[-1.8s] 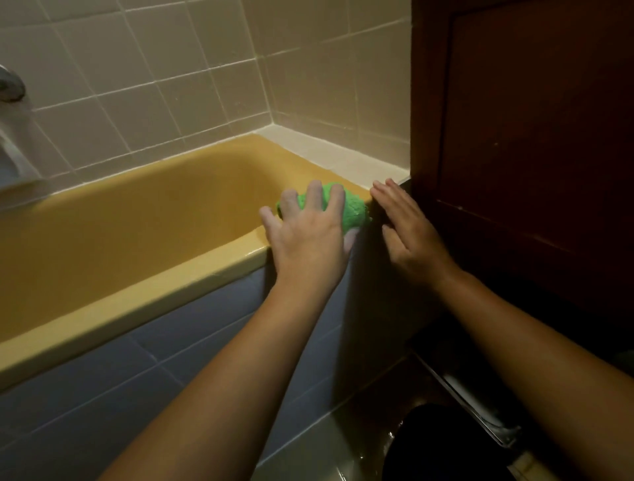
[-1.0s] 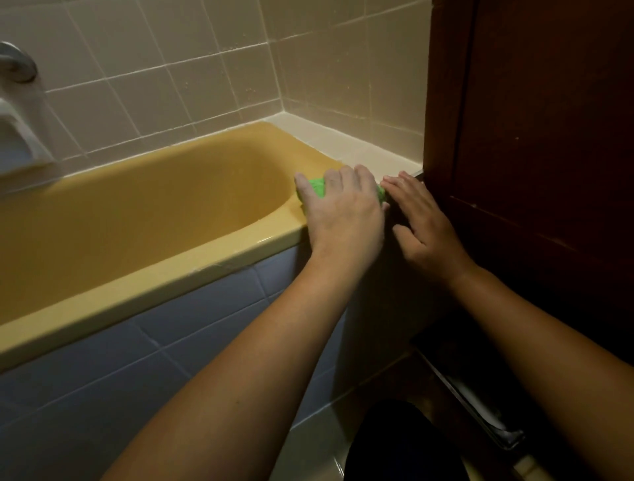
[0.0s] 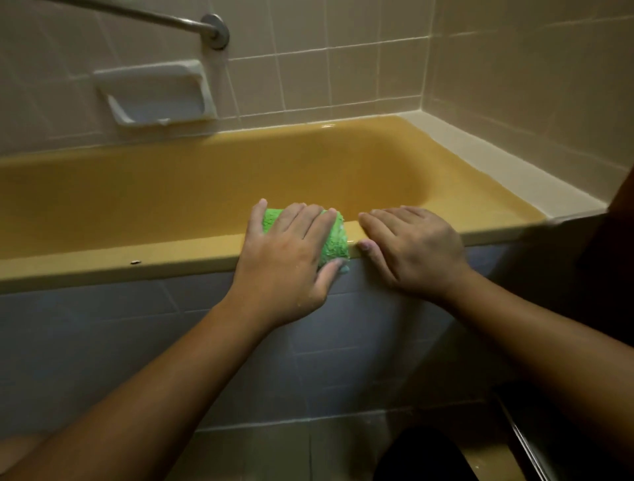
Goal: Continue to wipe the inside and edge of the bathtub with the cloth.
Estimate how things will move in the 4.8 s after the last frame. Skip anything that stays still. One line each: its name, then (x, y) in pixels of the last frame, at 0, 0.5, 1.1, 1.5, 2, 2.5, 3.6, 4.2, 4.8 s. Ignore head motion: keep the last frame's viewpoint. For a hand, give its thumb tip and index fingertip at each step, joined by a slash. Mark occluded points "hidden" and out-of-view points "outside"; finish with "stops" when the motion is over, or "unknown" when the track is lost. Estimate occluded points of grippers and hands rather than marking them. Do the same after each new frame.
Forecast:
green cleaning cloth: (305, 233) (204, 245) (119, 252) (43, 263) outside outside outside outside outside
left hand: (341, 259)/(327, 214) (236, 268)/(230, 223) (151, 275)/(141, 223) (72, 285)/(66, 234) (22, 288)/(15, 239) outside outside outside outside
right hand: (364, 233)/(370, 214) (275, 245)/(299, 237) (181, 259)/(212, 253) (114, 271)/(146, 255) (21, 278)/(64, 261) outside/(5, 261) outside outside outside

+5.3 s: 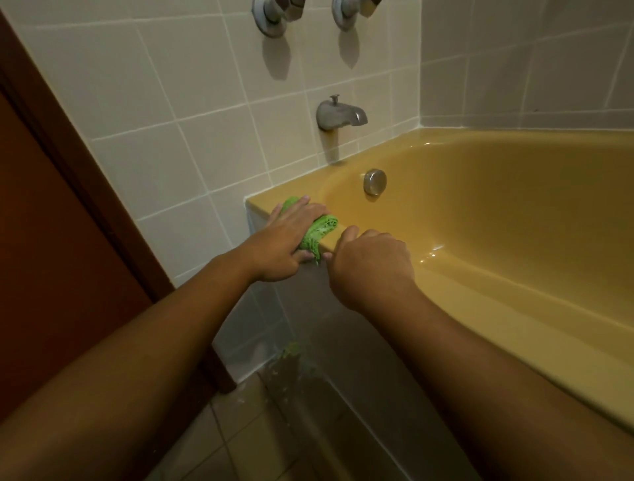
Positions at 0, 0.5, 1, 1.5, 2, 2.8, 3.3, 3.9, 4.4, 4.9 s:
green cleaning cloth: (310, 226) (283, 210) (268, 201) (291, 214) (334, 234) (380, 265) (494, 333) outside outside hidden
left hand: (314, 255)/(327, 207) (284, 235)/(297, 196) (269, 223)/(281, 189) (302, 241)/(313, 201) (349, 276)/(363, 224) (404, 320)/(425, 262) (573, 442)/(588, 338) outside unknown
right hand: (333, 251)/(362, 230) (300, 235)/(332, 219) (285, 228)/(318, 215) (312, 243)/(343, 231) (346, 272)/(380, 252) (425, 323)/(460, 280) (625, 440)/outside unknown

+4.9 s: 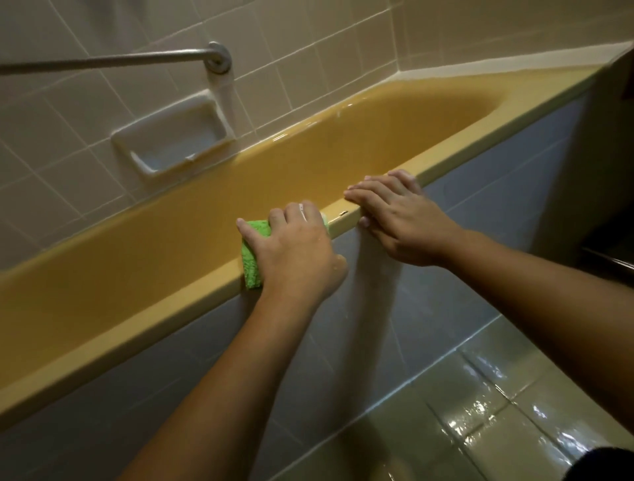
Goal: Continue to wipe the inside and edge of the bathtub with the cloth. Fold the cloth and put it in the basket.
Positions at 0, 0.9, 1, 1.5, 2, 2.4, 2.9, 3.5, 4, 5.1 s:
green cleaning cloth: (277, 248) (396, 176) (400, 173) (423, 156) (463, 142) (485, 125) (528, 95) (598, 58) (579, 72) (626, 66)
left hand: (335, 247)/(308, 212) (459, 171)/(428, 141) (462, 164)/(431, 138) (487, 154)/(459, 130) (518, 116)/(492, 100) (548, 110)/(520, 92) (598, 84)/(568, 68) outside/(625, 41) (609, 53)/(574, 65) (618, 25)/(620, 18)
right hand: (363, 217)/(351, 196) (470, 151)/(452, 135) (475, 148)/(456, 133) (497, 135)/(482, 118) (529, 115)/(516, 100) (560, 98)/(543, 87) (621, 76)/(600, 62) outside outside/(623, 61) outside

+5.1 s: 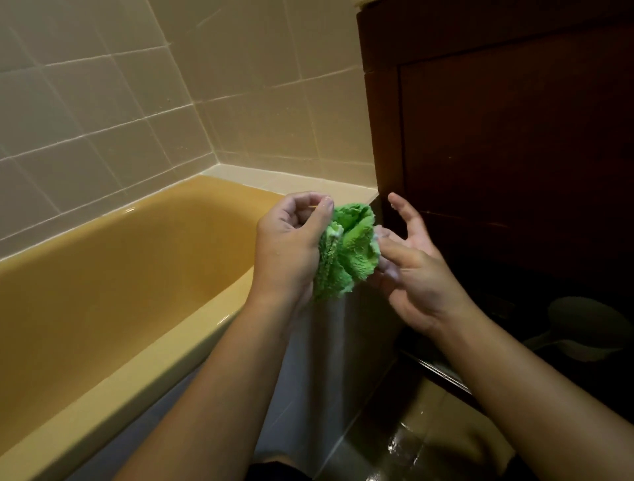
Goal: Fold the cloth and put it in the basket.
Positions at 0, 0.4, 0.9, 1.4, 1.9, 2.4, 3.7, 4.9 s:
green cleaning cloth: (346, 248) (367, 242) hidden hidden hidden hidden hidden hidden
left hand: (330, 206)/(328, 203) (328, 202)/(323, 199) outside unknown
right hand: (367, 239)/(386, 194) (402, 212)/(418, 185) unknown

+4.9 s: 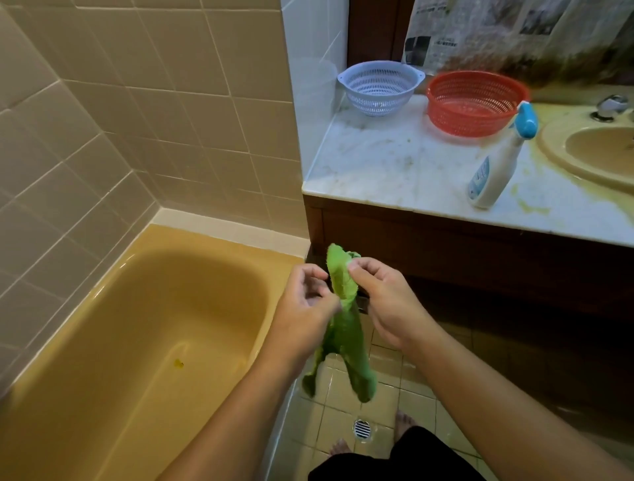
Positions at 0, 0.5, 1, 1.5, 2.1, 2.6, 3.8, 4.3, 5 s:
green cleaning cloth: (344, 322) (344, 297) (352, 327) (348, 296) (350, 278) (351, 296) (402, 102) (394, 108) (381, 158)
left hand: (339, 298)/(332, 275) (327, 263)/(339, 251) (333, 265)/(344, 267) (331, 243)/(340, 243) (300, 242)/(312, 247) (318, 279)/(305, 258) (375, 16)/(357, 33) (355, 110)/(343, 115) (369, 175)/(362, 155)
right hand: (350, 268)/(339, 272) (347, 266)/(338, 255) (343, 259)/(342, 258) (340, 248)/(338, 247) (391, 234)/(378, 240) (390, 283)/(387, 266) (453, 25)/(458, 35) (416, 107)/(418, 119) (396, 172)/(408, 156)

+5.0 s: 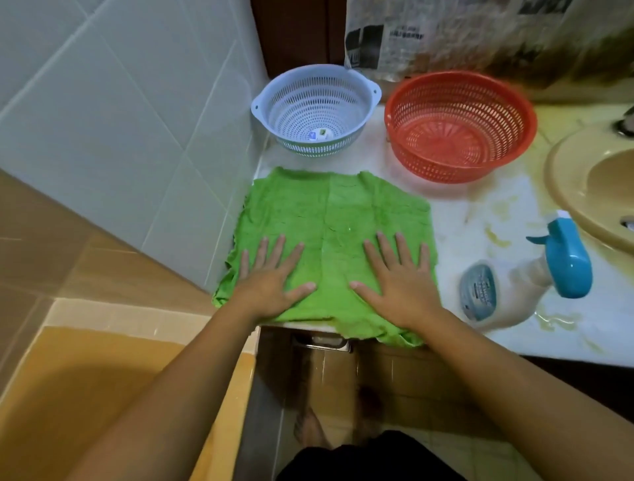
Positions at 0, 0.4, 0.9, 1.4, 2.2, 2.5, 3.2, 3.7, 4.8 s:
green cleaning cloth: (329, 250) (332, 259) (334, 263) (333, 265) (334, 263) (328, 261) (331, 260) (332, 258) (342, 268)
left hand: (314, 284)/(301, 241) (323, 305)/(311, 263) (333, 228)/(326, 200) (336, 192)/(327, 184) (345, 206)/(347, 183) (282, 194)/(288, 172) (300, 201)/(299, 180) (313, 207)/(307, 183) (352, 318)/(354, 290)
right hand: (353, 280)/(369, 238) (351, 318)/(357, 276) (364, 209)/(378, 187) (362, 198)/(370, 189) (366, 215)/(387, 188) (324, 210)/(330, 183) (378, 208)/(389, 189) (373, 218)/(391, 197) (432, 345)/(438, 326)

